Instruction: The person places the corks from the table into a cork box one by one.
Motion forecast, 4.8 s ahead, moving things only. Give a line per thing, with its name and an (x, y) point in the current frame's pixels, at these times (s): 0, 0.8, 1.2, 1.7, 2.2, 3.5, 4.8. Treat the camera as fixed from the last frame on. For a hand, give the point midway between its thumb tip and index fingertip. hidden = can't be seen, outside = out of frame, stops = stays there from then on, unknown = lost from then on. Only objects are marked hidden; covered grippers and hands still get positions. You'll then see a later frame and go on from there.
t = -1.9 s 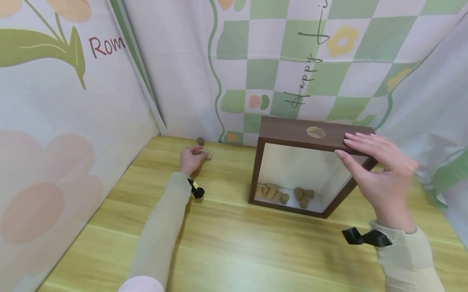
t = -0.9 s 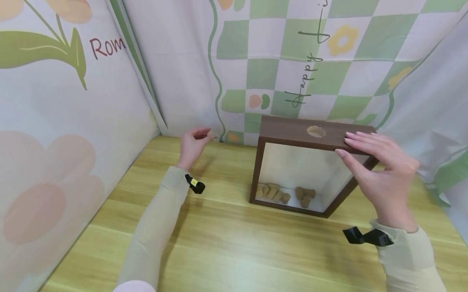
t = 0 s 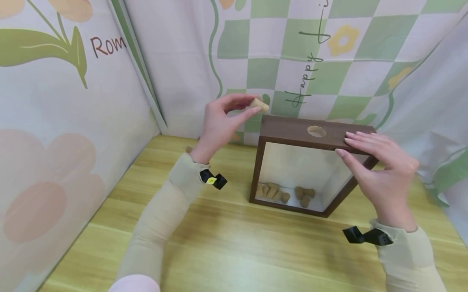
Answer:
pale beige cork: (260, 105) (312, 120) (318, 128) (315, 126) hidden hidden hidden
left hand: (266, 103) (321, 117) (328, 123) (327, 121) (303, 104) (199, 146) (202, 150)

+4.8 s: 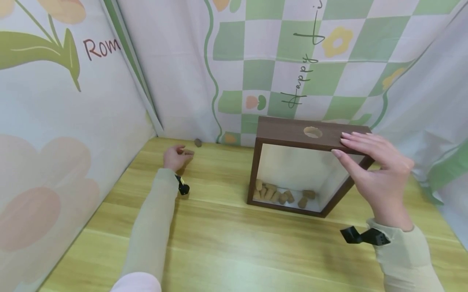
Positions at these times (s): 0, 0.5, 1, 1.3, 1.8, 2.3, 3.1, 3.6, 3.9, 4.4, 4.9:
tan cork: (189, 152) (191, 155) (195, 149) (200, 143) (221, 125) (270, 109) (312, 126) hidden hidden hidden hidden
left hand: (199, 152) (201, 155) (205, 148) (210, 140) (229, 122) (274, 108) (326, 123) (304, 107) (255, 108) (216, 130) (209, 140)

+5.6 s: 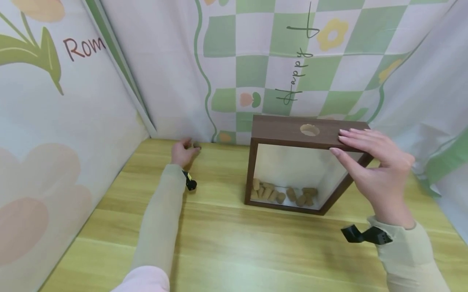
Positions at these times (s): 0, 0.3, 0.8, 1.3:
brown cork: (196, 145) (199, 146) (204, 151) hidden

